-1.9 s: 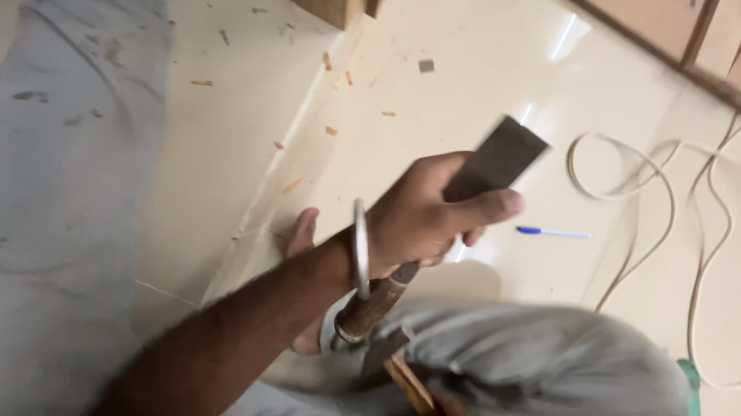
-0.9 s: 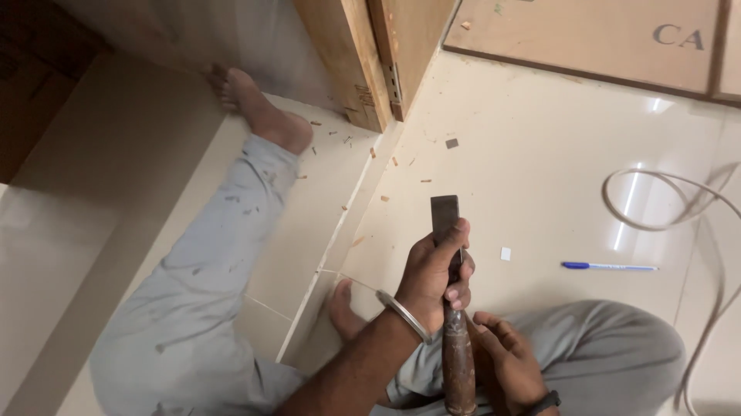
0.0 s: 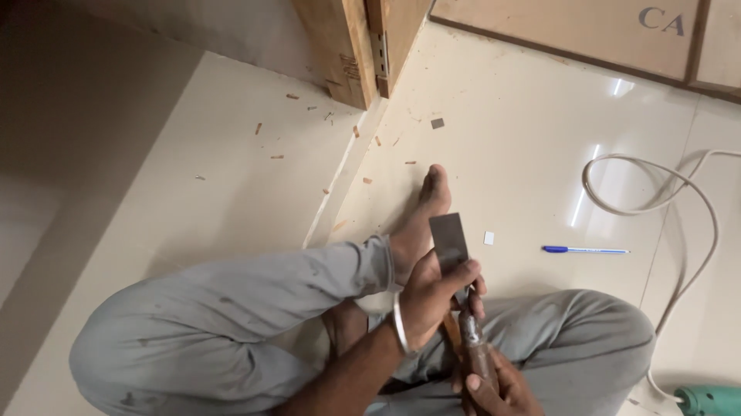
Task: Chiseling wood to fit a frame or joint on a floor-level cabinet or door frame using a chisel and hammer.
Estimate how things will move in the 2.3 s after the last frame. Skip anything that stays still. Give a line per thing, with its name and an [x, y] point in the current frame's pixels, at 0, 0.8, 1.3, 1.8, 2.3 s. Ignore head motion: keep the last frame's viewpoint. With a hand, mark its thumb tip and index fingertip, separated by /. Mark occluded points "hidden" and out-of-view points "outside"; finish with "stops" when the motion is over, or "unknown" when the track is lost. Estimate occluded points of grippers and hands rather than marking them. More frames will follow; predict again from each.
wide chisel with wooden handle: [465, 312] [364, 196] [360, 192] stops
left hand: [470, 257]/[467, 263] [374, 182]/[360, 164] [360, 175]/[349, 162] stops
right hand: [472, 379]/[461, 351] [353, 248]/[353, 224] [348, 248]/[353, 223] [350, 244]/[356, 236] [343, 239]/[351, 224]

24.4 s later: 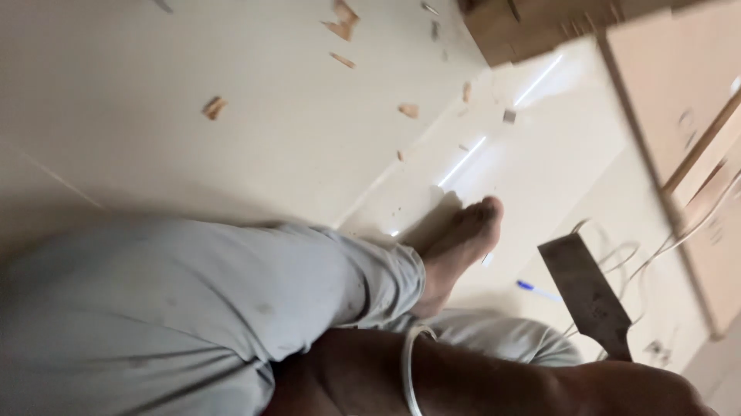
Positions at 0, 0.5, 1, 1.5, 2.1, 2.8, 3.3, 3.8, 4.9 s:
wide chisel with wooden handle: [614, 341] [509, 337] [446, 305] [455, 264] [487, 227] [469, 202] [461, 182] [458, 178] [456, 174]
hammer with wooden handle: hidden hidden [504, 370] [538, 345] stops
left hand: [438, 273]/[475, 220] [482, 310]/[497, 213] [437, 362]/[442, 363] [446, 321]/[449, 311] [528, 133]/[528, 87] [521, 134]/[533, 107] [496, 138]/[488, 150] [488, 133]/[484, 147] [500, 143]/[480, 161]

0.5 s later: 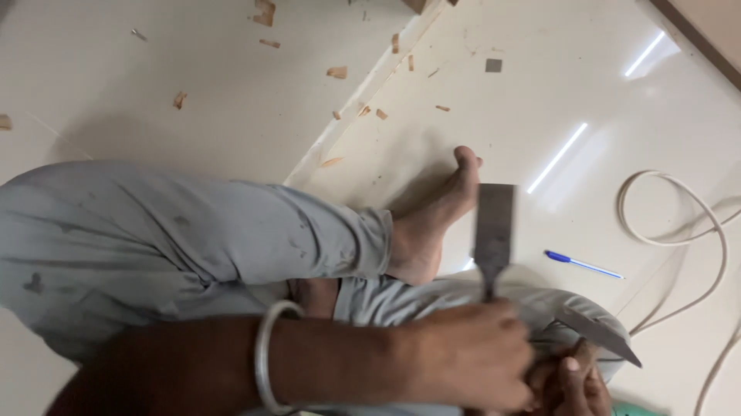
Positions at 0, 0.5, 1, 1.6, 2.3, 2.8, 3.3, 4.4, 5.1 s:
wide chisel with wooden handle: [490, 291] [432, 263] [437, 221] [461, 178] [443, 155] [431, 135] [428, 131] [429, 128] [444, 108]
hammer with wooden handle: hidden [506, 332] [520, 299] [520, 299] [520, 299] [520, 299] [520, 299] [520, 299] [469, 350]
left hand: [466, 266]/[469, 161] [421, 318]/[426, 319] [427, 277]/[432, 268] [480, 68]/[482, 18] [473, 71]/[493, 39] [464, 83]/[463, 98] [457, 79]/[458, 96] [467, 87]/[457, 112] [480, 75]/[466, 96]

